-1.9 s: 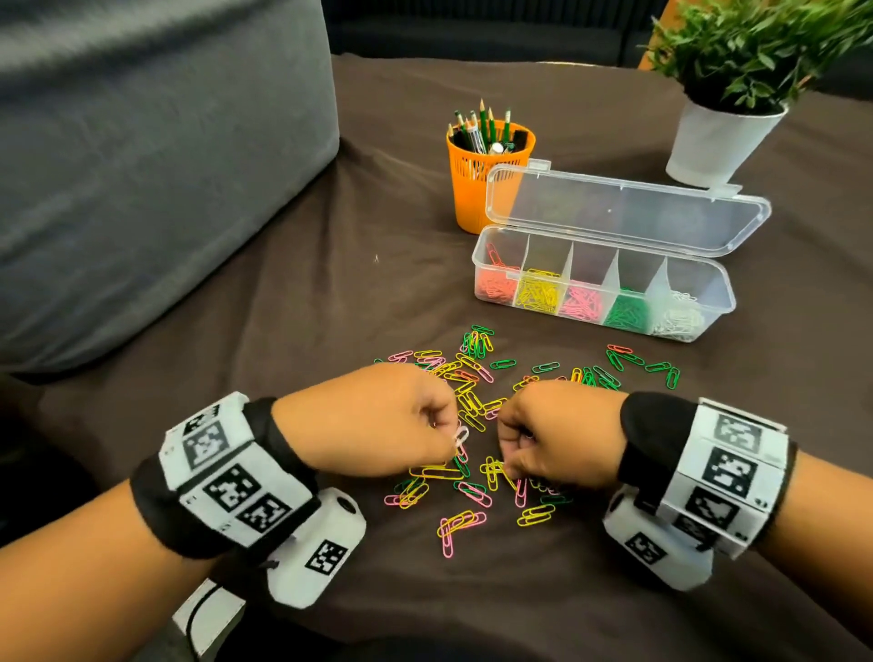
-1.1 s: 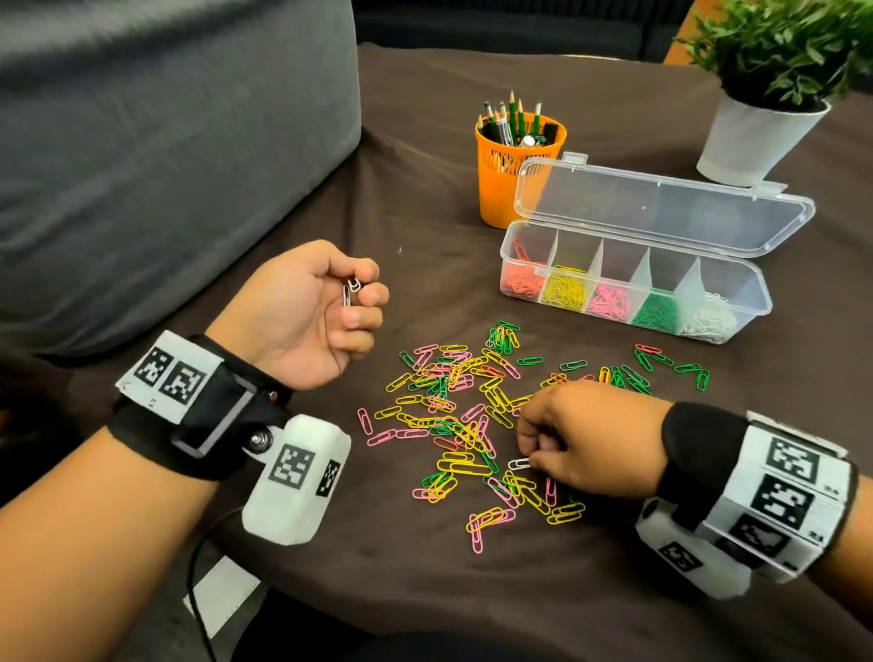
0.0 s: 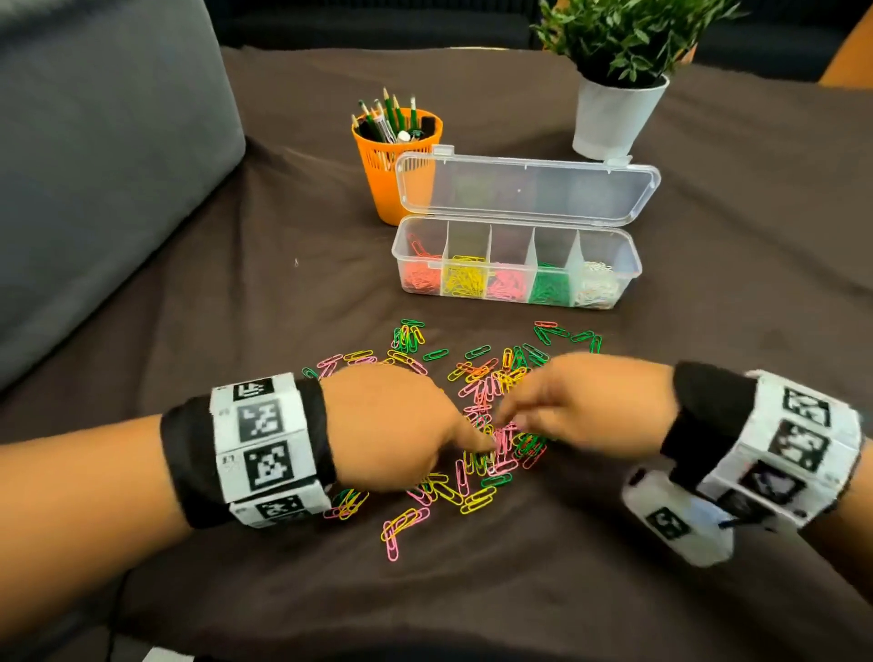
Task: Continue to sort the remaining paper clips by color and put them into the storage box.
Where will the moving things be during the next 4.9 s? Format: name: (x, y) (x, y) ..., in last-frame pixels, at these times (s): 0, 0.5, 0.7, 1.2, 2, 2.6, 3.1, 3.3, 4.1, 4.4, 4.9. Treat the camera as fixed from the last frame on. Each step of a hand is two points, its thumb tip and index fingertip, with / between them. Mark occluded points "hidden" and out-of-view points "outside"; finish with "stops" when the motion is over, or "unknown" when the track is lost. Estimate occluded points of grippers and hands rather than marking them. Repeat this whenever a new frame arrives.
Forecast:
white paper clip: hidden (455, 442) (455, 442) (474, 384) hidden hidden hidden hidden hidden hidden hidden
left hand: (457, 426)/(508, 430) (412, 424)/(460, 423) (416, 394)/(422, 399) (373, 330)/(373, 347) (591, 122)/(629, 190) (581, 215)/(584, 219) (545, 341)/(557, 336) (536, 338)/(535, 338) (529, 334)/(527, 332) (557, 256)/(549, 268) (553, 245)/(557, 246)
right hand: (511, 416)/(486, 424) (498, 443)/(453, 429) (455, 433)/(428, 417) (487, 400)/(497, 387) (614, 215)/(595, 219) (633, 223)/(624, 219) (587, 336)/(579, 335) (597, 336)/(602, 336) (587, 355)/(597, 347) (596, 359)/(602, 353) (619, 293)/(599, 285)

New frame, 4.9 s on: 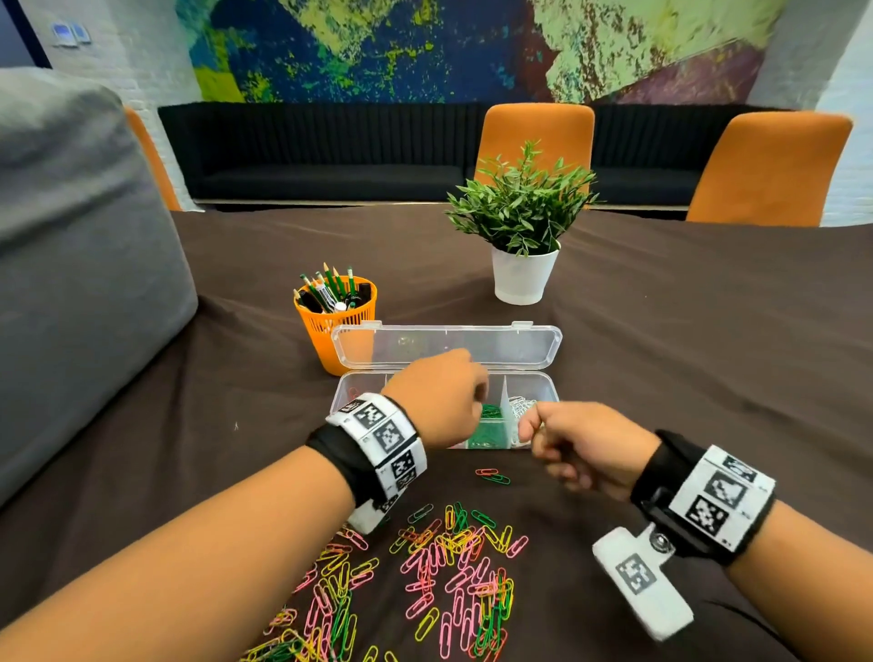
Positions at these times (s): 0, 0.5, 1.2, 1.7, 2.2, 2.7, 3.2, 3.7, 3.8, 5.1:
left hand: (479, 400)/(484, 398) (442, 503)/(461, 497) (467, 511)/(465, 503) (433, 450)/(423, 446) (384, 503)/(373, 509) (375, 515)/(362, 523) (309, 460)/(317, 467) (347, 489)/(320, 500) (348, 490)/(319, 498) (431, 337)/(460, 345)
right hand: (543, 444)/(523, 440) (492, 442)/(491, 448) (519, 484)/(509, 468) (488, 487)/(501, 496) (471, 479)/(465, 482) (462, 498)/(474, 503) (491, 456)/(473, 446) (480, 442)/(482, 461) (486, 440)/(486, 460) (545, 368)/(557, 402)

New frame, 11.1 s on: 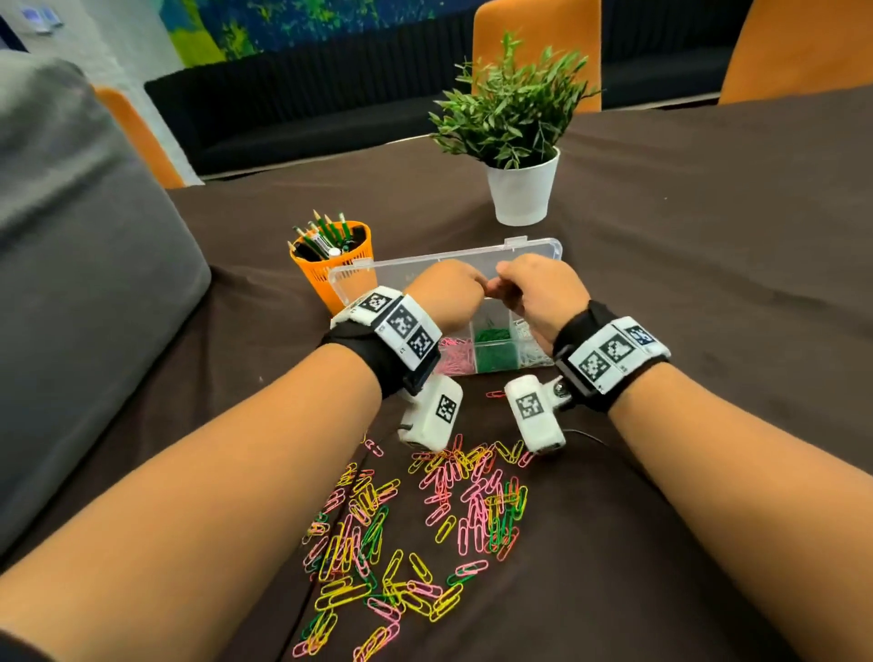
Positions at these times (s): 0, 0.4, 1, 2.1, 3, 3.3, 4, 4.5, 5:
bunch of green paper clips: hidden hidden hidden hidden (357, 509) (382, 455) (428, 359) (452, 308) hidden
bunch of green paper clips: hidden hidden hidden hidden hidden (582, 461) (562, 436) hidden hidden
left hand: (473, 294)/(490, 291) (462, 535)/(499, 529) (432, 540)/(430, 540) (458, 552)/(447, 546) (373, 502)/(381, 474) (480, 507)/(503, 497) (502, 508)/(493, 516) (447, 283)/(464, 276) (423, 290)/(447, 286)
right hand: (496, 268)/(494, 282) (539, 512)/(503, 515) (558, 529)/(559, 529) (506, 497)/(497, 494) (564, 522)/(568, 516) (564, 448)/(568, 436) (532, 470)/(553, 461) (535, 316)/(537, 315) (479, 292)/(474, 300)

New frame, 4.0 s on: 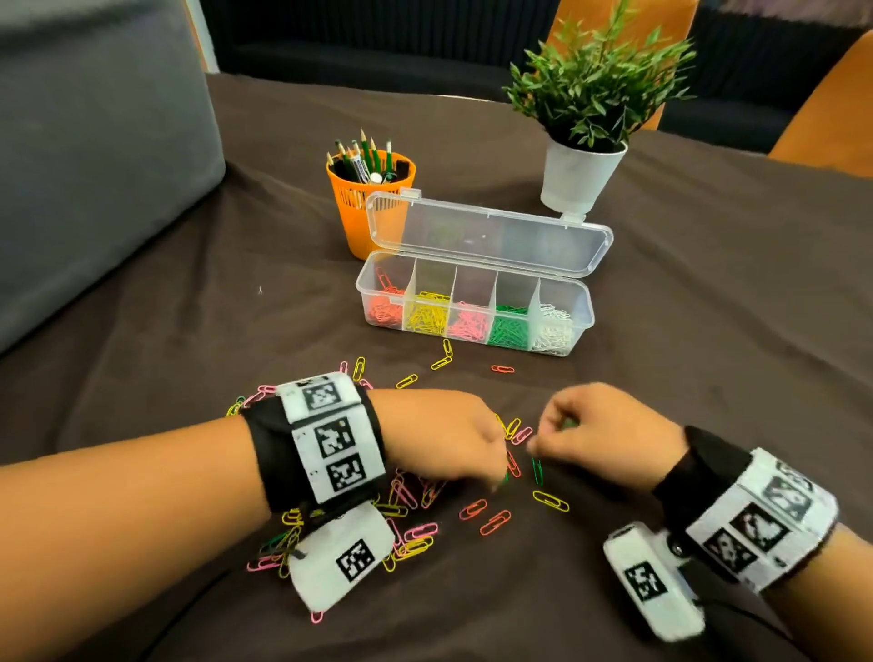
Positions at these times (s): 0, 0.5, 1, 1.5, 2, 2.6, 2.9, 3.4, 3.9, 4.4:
bunch of green paper clips: (457, 311) (489, 268) hidden hidden hidden hidden hidden hidden hidden hidden
left hand: (497, 475)/(483, 481) (494, 240)/(510, 240) (472, 238)/(492, 244) (312, 532)/(318, 498) (207, 522)/(217, 468) unknown
right hand: (528, 448)/(550, 445) (574, 299)/(579, 297) (520, 261)/(512, 267) (541, 365)/(538, 362) (501, 279)/(492, 290) unknown

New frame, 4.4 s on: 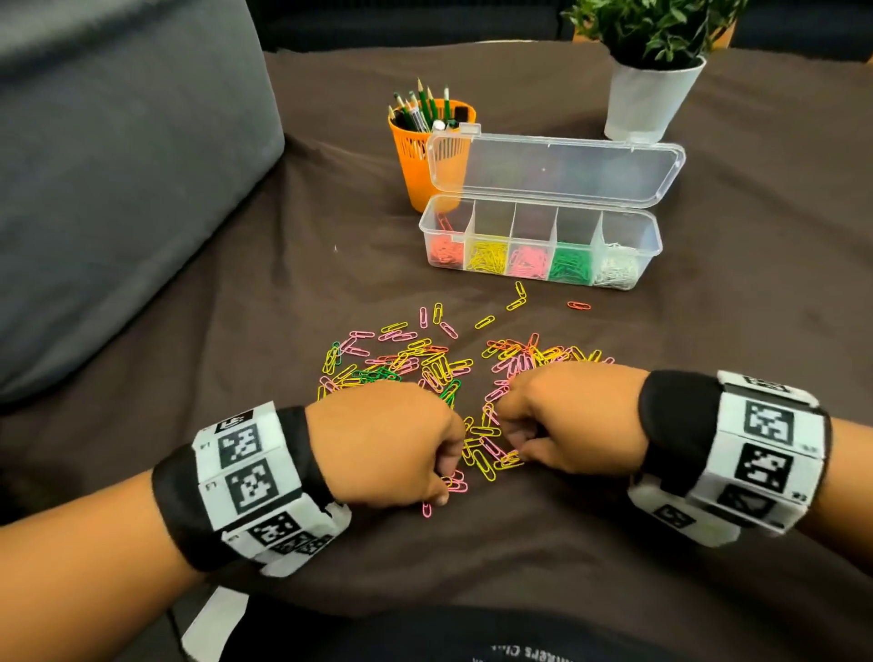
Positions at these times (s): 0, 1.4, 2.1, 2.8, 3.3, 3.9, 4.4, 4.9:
bunch of green paper clips: hidden hidden hidden (462, 354) (461, 368) (460, 386) hidden hidden
left hand: (455, 490)/(443, 464) (399, 449)/(378, 437) (394, 452)/(369, 447) (358, 381)/(383, 392) (400, 410)/(383, 396) (369, 384)/(366, 379) (380, 398)/(376, 395) (343, 350)/(350, 340)
right hand: (523, 445)/(523, 445) (427, 448)/(448, 439) (437, 388)/(444, 381) (470, 369)/(465, 359) (438, 393)/(454, 388) (427, 402)/(434, 406) (452, 411)/(466, 408) (467, 426)/(463, 423)

